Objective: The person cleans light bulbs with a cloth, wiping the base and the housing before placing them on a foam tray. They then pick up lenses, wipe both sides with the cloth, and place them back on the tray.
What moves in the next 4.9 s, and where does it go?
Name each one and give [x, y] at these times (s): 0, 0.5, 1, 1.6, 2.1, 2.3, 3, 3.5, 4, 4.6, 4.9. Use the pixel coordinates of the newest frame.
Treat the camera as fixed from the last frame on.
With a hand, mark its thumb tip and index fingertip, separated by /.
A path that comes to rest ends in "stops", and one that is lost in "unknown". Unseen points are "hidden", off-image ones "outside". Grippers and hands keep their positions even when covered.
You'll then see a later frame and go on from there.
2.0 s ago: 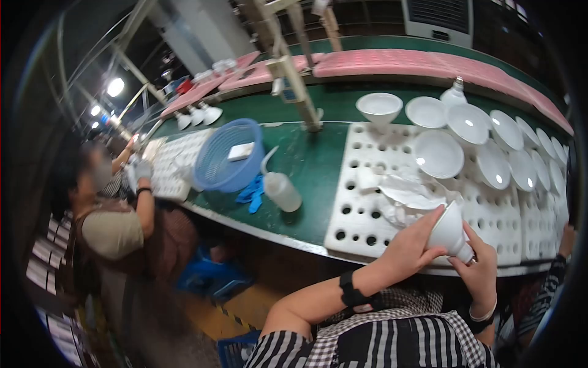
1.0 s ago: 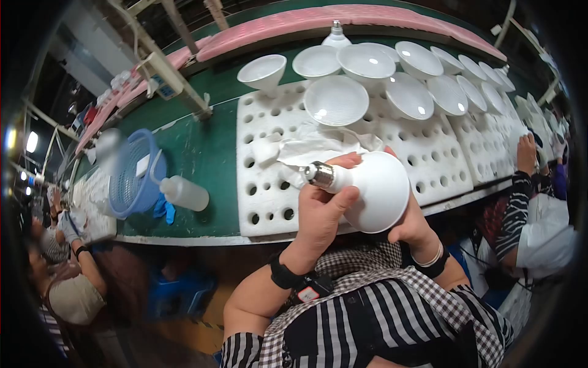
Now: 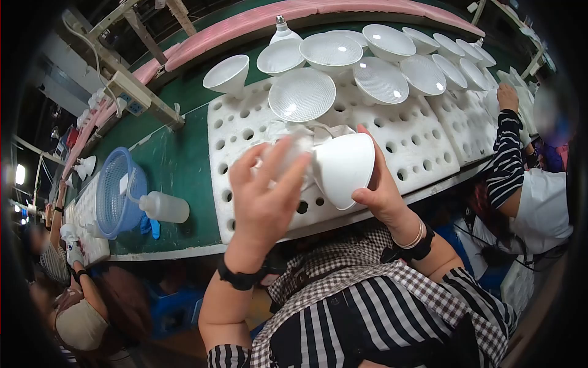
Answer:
white reflector light bulb: [340, 167] [345, 171] [335, 173] [317, 175] [331, 163] [327, 162] [334, 166] [337, 165] [348, 153] [359, 165] [366, 166]
small white sponge: [292, 152] [319, 160] [264, 152] [262, 158] [307, 149] [308, 150] hidden hidden hidden hidden [232, 154]
left hand: [291, 181]/[304, 158] [328, 187]/[340, 165] [267, 159]/[270, 144] [274, 148]/[270, 147] [323, 168]/[332, 147] [319, 172]/[327, 147] [329, 171]/[328, 152] [299, 160]/[303, 137] [324, 195]/[331, 167] [275, 129]/[289, 109] [240, 159]/[238, 145]
right hand: [350, 197]/[358, 128] [351, 208]/[353, 129] [356, 202]/[348, 130] [332, 223]/[337, 129] [333, 202]/[333, 121] [331, 202]/[330, 121] [335, 209]/[331, 127] [380, 177]/[340, 139] [386, 151]/[334, 141] [396, 155]/[352, 146] [402, 161]/[360, 154]

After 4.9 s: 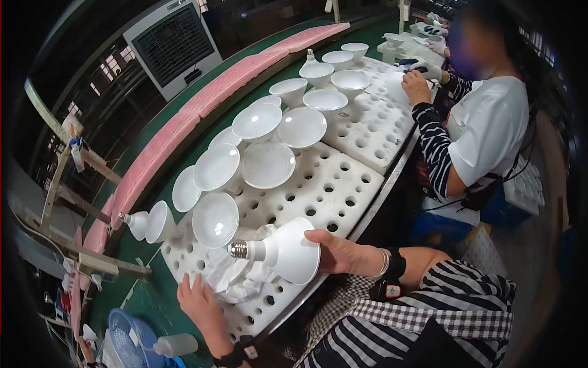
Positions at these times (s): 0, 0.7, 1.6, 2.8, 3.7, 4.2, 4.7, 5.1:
white reflector light bulb: [287, 251] [312, 252] [284, 266] [287, 255] [302, 248] [290, 261] [107, 231] [141, 229]
white cleaning cloth: [237, 274] [239, 268] [253, 273] [305, 236] [267, 261] stops
left hand: [203, 288]/[196, 278] [255, 288]/[238, 280] [217, 261]/[239, 267] [308, 273]/[307, 248] [246, 259]/[230, 244] [238, 257]/[241, 252] [87, 253]/[89, 250] [125, 227]/[122, 227]
right hand: [307, 234]/[281, 240] [310, 242]/[289, 236] [303, 306]/[274, 222] [304, 285]/[285, 212] [326, 214]/[285, 233] [311, 216]/[273, 245] [294, 241]/[288, 238] [297, 245]/[291, 242]

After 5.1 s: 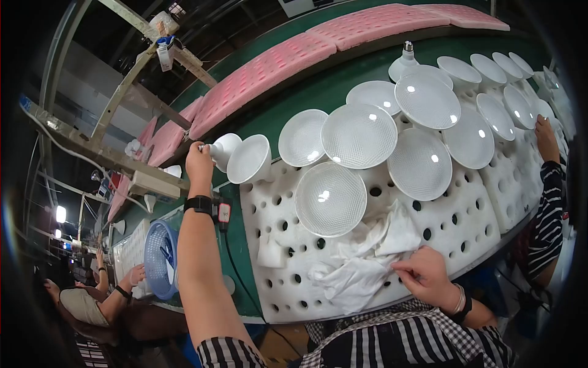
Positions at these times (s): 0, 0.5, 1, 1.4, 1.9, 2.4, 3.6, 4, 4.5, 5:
white reflector light bulb: [223, 151] [214, 160] stops
white reflector light bulb: [250, 160] [250, 160] [236, 147] [371, 334] [356, 266] [357, 265] [317, 273] [324, 274] [341, 287] [361, 303]
left hand: [204, 145]/[201, 143] [257, 149]/[245, 131] [251, 151]/[226, 123] [362, 367]/[382, 321] [283, 270]/[277, 255] [336, 287]/[342, 274] [300, 298]/[305, 291] [321, 311]/[327, 301] unknown
right hand: [400, 272]/[397, 268] [398, 275]/[394, 272] [396, 275]/[392, 274] [370, 358]/[352, 301] [364, 286]/[370, 245] [367, 293]/[368, 246] [339, 299]/[348, 270] [344, 304]/[352, 277] unknown

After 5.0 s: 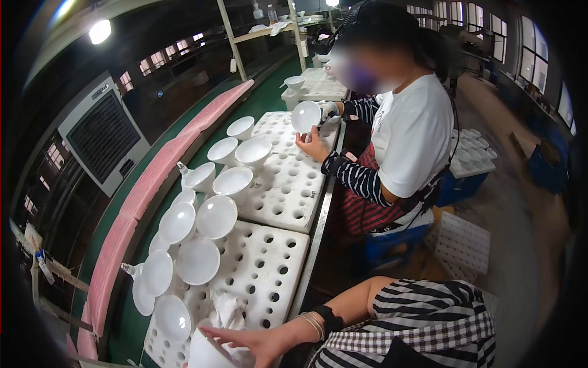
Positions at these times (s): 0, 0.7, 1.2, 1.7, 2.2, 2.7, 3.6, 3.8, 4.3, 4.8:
white reflector light bulb: [210, 351] [222, 356] [220, 356] [224, 352] [225, 357] [229, 350] [226, 351] [234, 344] [233, 353] [230, 337]
small white sponge: hidden outside outside outside hidden hidden [188, 367] [199, 353] outside [197, 347]
left hand: outside/[197, 366] outside/[209, 366] outside [185, 367]/[198, 365] outside/[196, 364] outside/[168, 366] outside/[178, 360] [217, 363]/[208, 353] [190, 362]/[187, 352] [223, 358]/[208, 346]
right hand: outside/[202, 334] outside/[206, 320] [234, 356]/[211, 319] outside/[209, 324] outside/[209, 332] [233, 346]/[224, 320] outside/[215, 309] [236, 350]/[218, 312] [225, 319]/[224, 334] [242, 355]/[220, 304]

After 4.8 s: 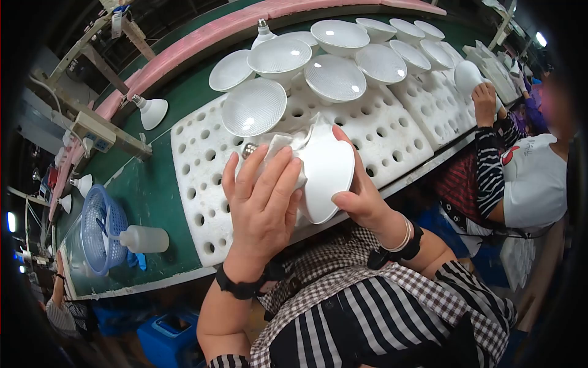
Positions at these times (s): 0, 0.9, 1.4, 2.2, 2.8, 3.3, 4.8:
white reflector light bulb: [322, 171] [329, 169] [349, 159] [353, 166] [329, 174] [326, 166] [317, 202]
small white sponge: [276, 152] [230, 164] [214, 168] stops
white cleaning cloth: [299, 136] [299, 136] [300, 171] [283, 181] [298, 180] [293, 204] [261, 192]
left hand: [294, 188]/[296, 161] [224, 167]/[223, 146] [291, 193]/[291, 176] [230, 133]/[254, 139] [260, 152]/[265, 148] [247, 163]/[243, 146] [228, 177]/[226, 182]
right hand: [329, 201]/[334, 130] [353, 188]/[351, 126] [379, 173]/[368, 121] [387, 174]/[364, 127] [360, 182]/[339, 138] [336, 217]/[355, 122] [311, 253]/[334, 162]

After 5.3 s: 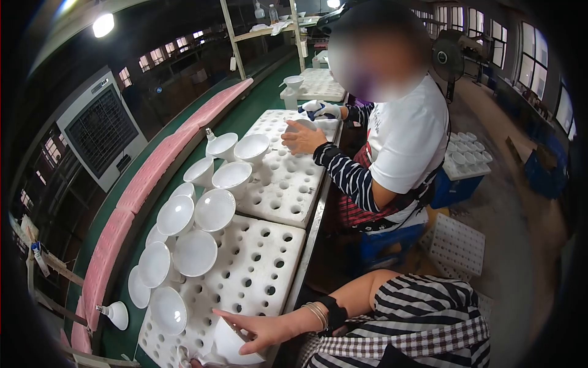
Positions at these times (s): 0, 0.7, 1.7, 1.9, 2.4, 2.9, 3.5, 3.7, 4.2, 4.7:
white reflector light bulb: [235, 343] [234, 327] [233, 342] [235, 341] [230, 322] [250, 344] [220, 327] [238, 326] [248, 319] [247, 329]
white cleaning cloth: [198, 357] [208, 340] outside [214, 363] [208, 367] [221, 339] [256, 352] [232, 319] [198, 348] [233, 360]
left hand: [197, 359]/[186, 356] [216, 341]/[200, 335] [201, 361]/[201, 353] [204, 358]/[204, 354] [181, 361]/[177, 355] [214, 335]/[209, 316] [231, 345]/[207, 337] [235, 332]/[217, 319] [164, 349]/[171, 337] [222, 348]/[200, 330]
right hand: [244, 355]/[216, 313] [242, 343]/[216, 297] [266, 363]/[214, 309] [264, 356]/[213, 307] [267, 340]/[211, 289] [273, 358]/[218, 321] [235, 321]/[216, 303] [235, 317]/[219, 308] [249, 293]/[230, 309] [248, 295]/[226, 316]

